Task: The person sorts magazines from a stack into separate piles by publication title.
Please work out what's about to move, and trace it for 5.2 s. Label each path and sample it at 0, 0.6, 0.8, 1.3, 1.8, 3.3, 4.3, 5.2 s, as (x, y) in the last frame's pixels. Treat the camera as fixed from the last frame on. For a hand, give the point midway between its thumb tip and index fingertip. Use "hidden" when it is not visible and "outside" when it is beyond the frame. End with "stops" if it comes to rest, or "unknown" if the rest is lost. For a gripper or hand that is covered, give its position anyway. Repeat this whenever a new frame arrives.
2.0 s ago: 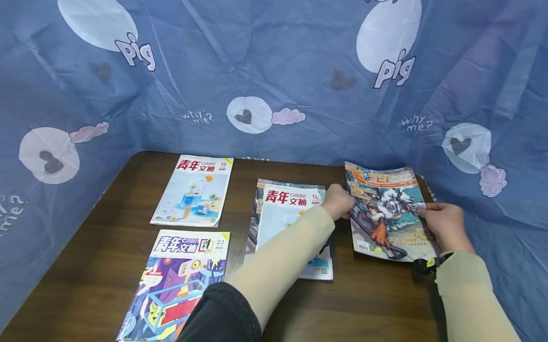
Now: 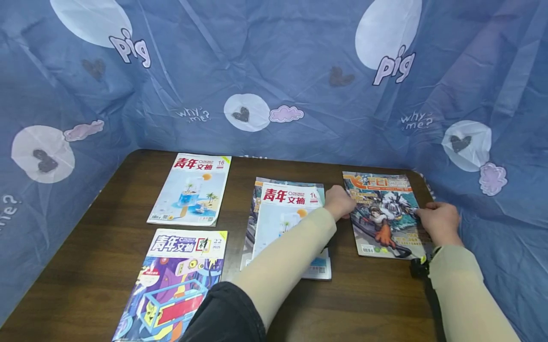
left hand: (344, 202) (339, 198) (333, 193) (310, 191) (278, 194) (261, 191) stops
right hand: (413, 207) (398, 195) (392, 193) (372, 194) (352, 204) (329, 243) (323, 254) (321, 256)

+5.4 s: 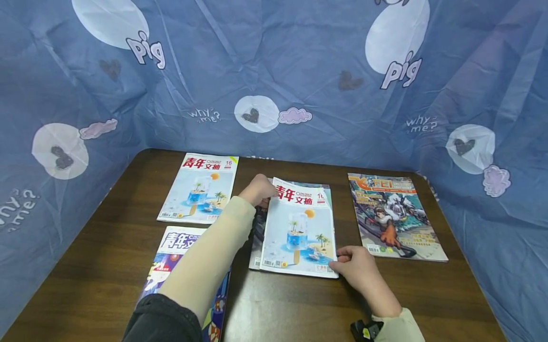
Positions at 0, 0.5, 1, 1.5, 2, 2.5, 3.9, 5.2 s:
white magazine with blue popsicle cover: (299, 228) (301, 226) (305, 223) (297, 216) (277, 210) (258, 206) (220, 192) (206, 185)
left hand: (273, 192) (274, 190) (278, 188) (270, 183) (250, 178) (234, 176) (199, 183) (184, 177)
right hand: (328, 255) (329, 255) (333, 254) (326, 244) (307, 236) (288, 230) (249, 211) (229, 205)

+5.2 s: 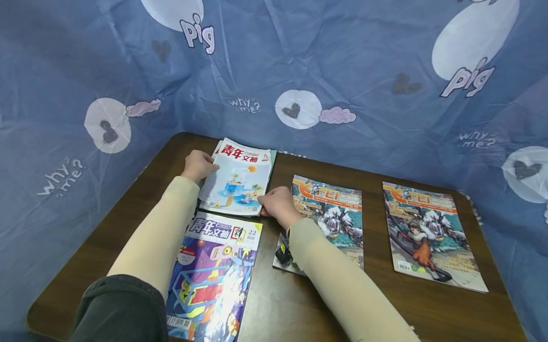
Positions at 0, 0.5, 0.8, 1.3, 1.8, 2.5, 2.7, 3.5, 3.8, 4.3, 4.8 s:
left hand: (215, 166) (217, 167) (217, 165) (247, 164) (276, 191) (285, 209) (286, 211) (285, 213) (286, 214) (289, 214) (292, 217)
right hand: (258, 199) (264, 202) (267, 198) (288, 186) (337, 197) (365, 221) (365, 225) (362, 227) (359, 227) stops

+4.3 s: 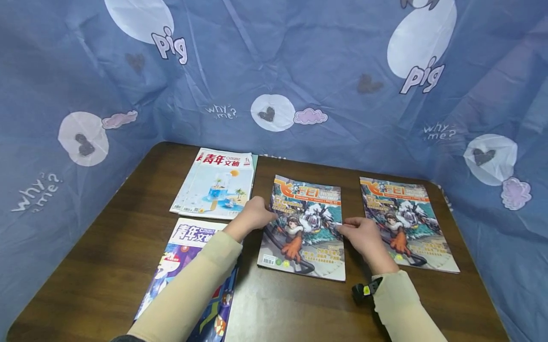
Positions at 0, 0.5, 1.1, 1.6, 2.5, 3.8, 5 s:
orange-titled FEI comic magazine: (305, 225) (306, 224) (308, 224) (309, 221) (339, 218) (394, 219) (406, 217)
left hand: (270, 214) (273, 216) (274, 213) (274, 210) (299, 207) (352, 209) (365, 216)
right hand: (335, 222) (335, 221) (336, 220) (337, 220) (364, 216) (415, 217) (433, 214)

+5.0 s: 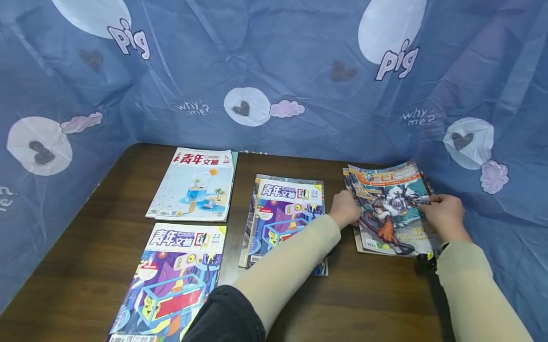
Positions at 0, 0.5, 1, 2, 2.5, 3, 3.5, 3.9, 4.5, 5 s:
left hand: (349, 208) (349, 208) (350, 212) (329, 194) (287, 189) (259, 196) (256, 200) (254, 199) (258, 188) (260, 183)
right hand: (415, 202) (416, 204) (418, 207) (379, 196) (353, 199) (336, 210) (328, 219) (323, 225) (324, 239) (323, 245)

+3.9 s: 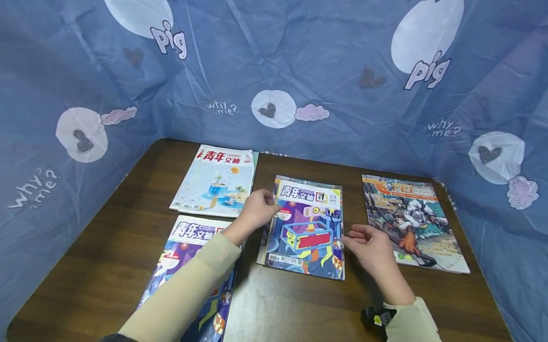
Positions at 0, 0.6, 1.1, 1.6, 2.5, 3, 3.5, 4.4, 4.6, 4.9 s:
purple illustrated magazine: (308, 227) (308, 227) (307, 228) (307, 228) (310, 227) (312, 229) (292, 232) (225, 260) (209, 271) (198, 275)
left hand: (274, 199) (278, 189) (279, 183) (279, 184) (286, 190) (287, 190) (269, 193) (210, 213) (198, 219) (190, 225)
right hand: (342, 229) (342, 243) (341, 249) (337, 250) (337, 250) (336, 251) (313, 254) (249, 277) (234, 287) (222, 293)

